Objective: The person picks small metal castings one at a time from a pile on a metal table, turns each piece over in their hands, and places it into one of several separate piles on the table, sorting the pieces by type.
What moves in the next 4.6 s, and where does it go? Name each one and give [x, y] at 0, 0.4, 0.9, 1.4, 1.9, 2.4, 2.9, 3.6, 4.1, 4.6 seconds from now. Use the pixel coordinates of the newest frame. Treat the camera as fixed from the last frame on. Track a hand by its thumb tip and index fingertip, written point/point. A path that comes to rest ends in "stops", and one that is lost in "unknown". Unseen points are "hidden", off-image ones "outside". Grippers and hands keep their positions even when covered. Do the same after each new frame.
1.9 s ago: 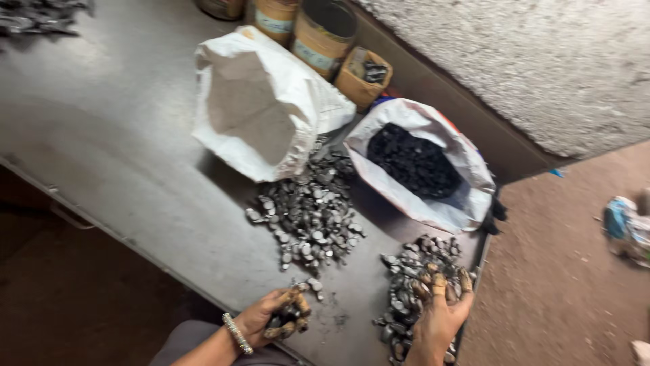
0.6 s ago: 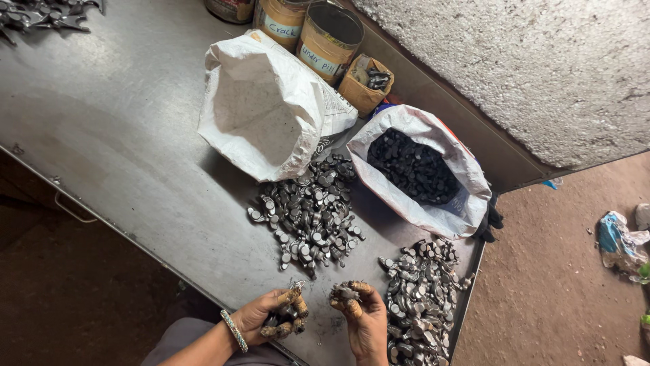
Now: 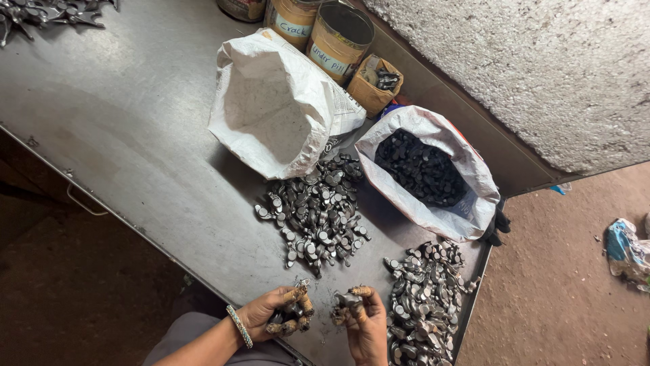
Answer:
empty white woven sack: [279, 105] [279, 105] [279, 105] [279, 105] [279, 105] [279, 105] [230, 30] [152, 85] [124, 155] [124, 155]
handful of dark metal castings: [288, 314] [295, 321] [316, 306] [314, 307] [424, 163] hidden hidden hidden hidden hidden
small metal casting: hidden hidden hidden hidden hidden hidden hidden hidden [346, 274] [318, 288]
left hand: [299, 289]/[306, 306] [306, 299]/[313, 315] [324, 280]/[331, 298] [317, 283]/[326, 294] [434, 157]/[423, 152] [255, 122]/[278, 84] [193, 47]/[187, 11] [234, 158]/[203, 120] [287, 244]/[289, 208] [304, 275]/[312, 246]
right hand: [357, 306]/[358, 294] [372, 306]/[363, 300] [341, 265]/[352, 244] [353, 289]/[363, 277] [429, 217]/[441, 211] [439, 180]/[449, 177] [368, 193]/[375, 189] [308, 114]/[309, 102] [342, 278]/[346, 259] [325, 299]/[326, 277]

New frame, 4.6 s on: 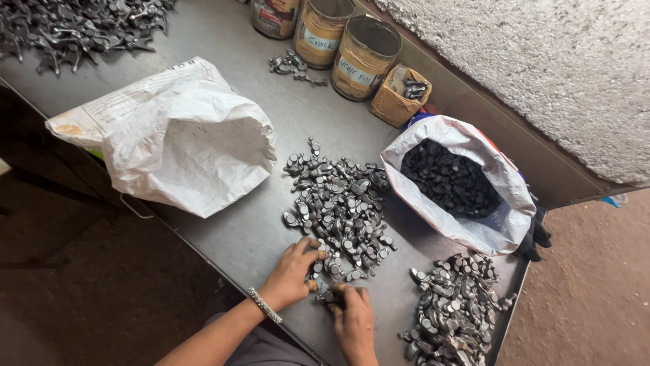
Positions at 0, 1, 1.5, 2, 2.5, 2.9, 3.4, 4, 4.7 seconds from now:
small metal casting: [329, 297] [343, 305] [346, 314] [336, 308] hidden hidden hidden hidden hidden
small metal casting: hidden hidden hidden hidden [322, 317] [308, 309] [306, 306] [351, 312] hidden
left hand: [315, 283]/[324, 255] [332, 295]/[333, 290] [333, 302]/[334, 300] [320, 303]/[320, 295] [289, 307]/[291, 270] [283, 302]/[281, 263] [297, 319]/[293, 303] [294, 307]/[287, 302] [294, 305]/[290, 283]
right hand: [336, 309]/[337, 287] [348, 322]/[361, 306] [357, 321]/[362, 306] [344, 319]/[352, 300] [412, 314]/[423, 306] [314, 315]/[315, 305] [322, 312]/[326, 299] [352, 313]/[355, 302] [322, 297]/[326, 287]

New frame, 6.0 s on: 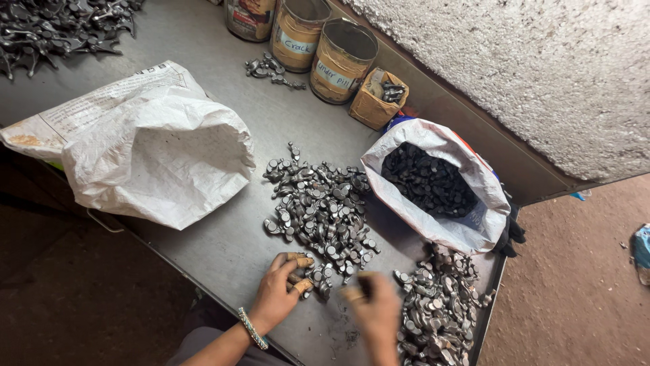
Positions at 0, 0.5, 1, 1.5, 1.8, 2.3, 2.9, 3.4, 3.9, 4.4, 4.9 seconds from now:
small metal casting: hidden [352, 304] [409, 306] hidden hidden hidden hidden hidden hidden hidden hidden
small metal casting: hidden hidden hidden hidden [332, 326] [356, 316] hidden hidden hidden hidden hidden
small metal casting: hidden hidden hidden [375, 300] [375, 300] [375, 300] [375, 300] [370, 315] [361, 321] hidden hidden
small metal casting: hidden hidden hidden hidden hidden hidden hidden hidden hidden [358, 270] [372, 286]
left hand: [307, 284]/[308, 264] [309, 293]/[310, 273] [310, 301]/[310, 277] [312, 317]/[312, 279] [311, 313]/[313, 280] [311, 313]/[312, 292] [295, 319]/[301, 308] [294, 316]/[296, 305] [296, 316]/[296, 307] [303, 310]/[307, 302] [307, 308]/[311, 300]
right hand: [345, 288]/[361, 277] [361, 308]/[359, 294] [404, 307]/[409, 295] [343, 299]/[351, 281] [332, 341]/[342, 314] [367, 321]/[361, 306] [404, 300]/[410, 286] [370, 311]/[372, 296] [366, 319]/[359, 302] [357, 279]/[361, 257] [362, 292]/[375, 278]

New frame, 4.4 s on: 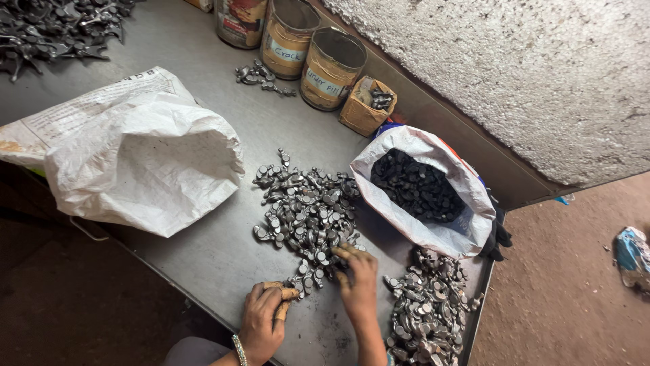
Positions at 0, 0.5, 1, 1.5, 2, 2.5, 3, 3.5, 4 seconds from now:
small metal casting: [340, 264] [354, 279] [356, 279] [360, 298] [416, 273] hidden hidden hidden hidden
small metal casting: hidden hidden hidden hidden hidden [352, 262] [346, 272] [352, 290] [354, 293]
left hand: [285, 304]/[289, 296] [289, 302]/[293, 294] [290, 304]/[298, 292] stops
right hand: [339, 274]/[343, 251] [344, 285]/[357, 272] [347, 289]/[360, 271] [370, 297]/[364, 281] [422, 275]/[415, 263] [352, 269]/[359, 257] [343, 281]/[350, 263] [353, 299]/[370, 278] [353, 304]/[371, 283]

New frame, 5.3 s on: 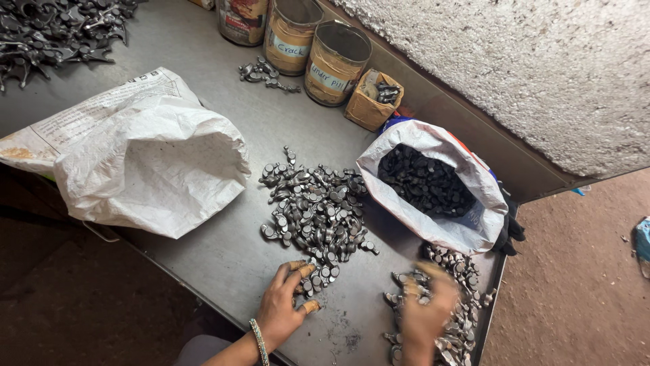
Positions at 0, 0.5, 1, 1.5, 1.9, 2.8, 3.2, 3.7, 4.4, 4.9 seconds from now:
small metal casting: hidden [335, 267] [360, 296] hidden hidden hidden hidden hidden hidden hidden
small metal casting: hidden hidden hidden [329, 299] [346, 301] hidden hidden hidden hidden hidden
small metal casting: hidden hidden hidden hidden hidden [320, 285] [341, 300] [334, 304] [393, 299] hidden
left hand: [317, 308]/[312, 268] [311, 303]/[308, 274] [312, 305]/[311, 276] [313, 304]/[312, 275] [325, 320]/[321, 284] [309, 309]/[304, 263] [323, 314]/[318, 278] [328, 311]/[326, 297] [321, 307]/[312, 286] [295, 311]/[311, 269]
right hand: [406, 280]/[418, 267] [331, 269]/[338, 260] [370, 298]/[365, 285] [326, 300]/[338, 282] [355, 295]/[359, 289] [330, 297]/[321, 273] [356, 297]/[350, 286] [347, 312]/[344, 294] [400, 297]/[405, 292] [312, 312]/[325, 282]

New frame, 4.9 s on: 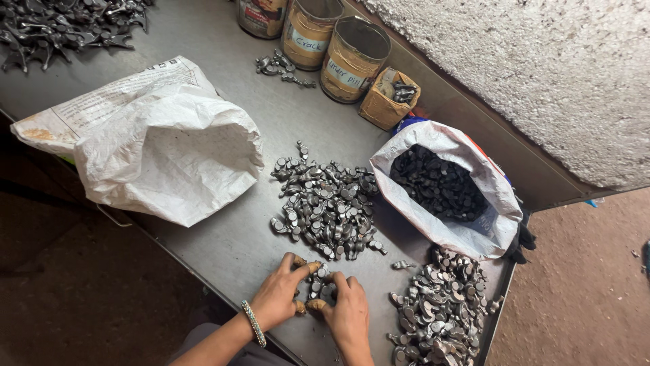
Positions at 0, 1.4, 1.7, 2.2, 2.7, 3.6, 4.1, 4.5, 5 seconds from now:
small metal casting: hidden [328, 284] [371, 301] [386, 296] hidden hidden hidden hidden hidden
left hand: [299, 303]/[317, 263] [301, 305]/[304, 284] [300, 304]/[303, 287] [300, 304]/[305, 286] [303, 301]/[306, 286] [315, 301]/[308, 284] [320, 306]/[325, 284] [329, 313]/[334, 287] [327, 303]/[328, 292]
right hand: [316, 305]/[330, 276] [327, 295]/[333, 270] [381, 307]/[373, 289] [396, 298]/[389, 280] [414, 261]/[414, 251] [348, 310]/[356, 292] [343, 317]/[359, 297] [349, 316]/[358, 311] [358, 315]/[368, 306]

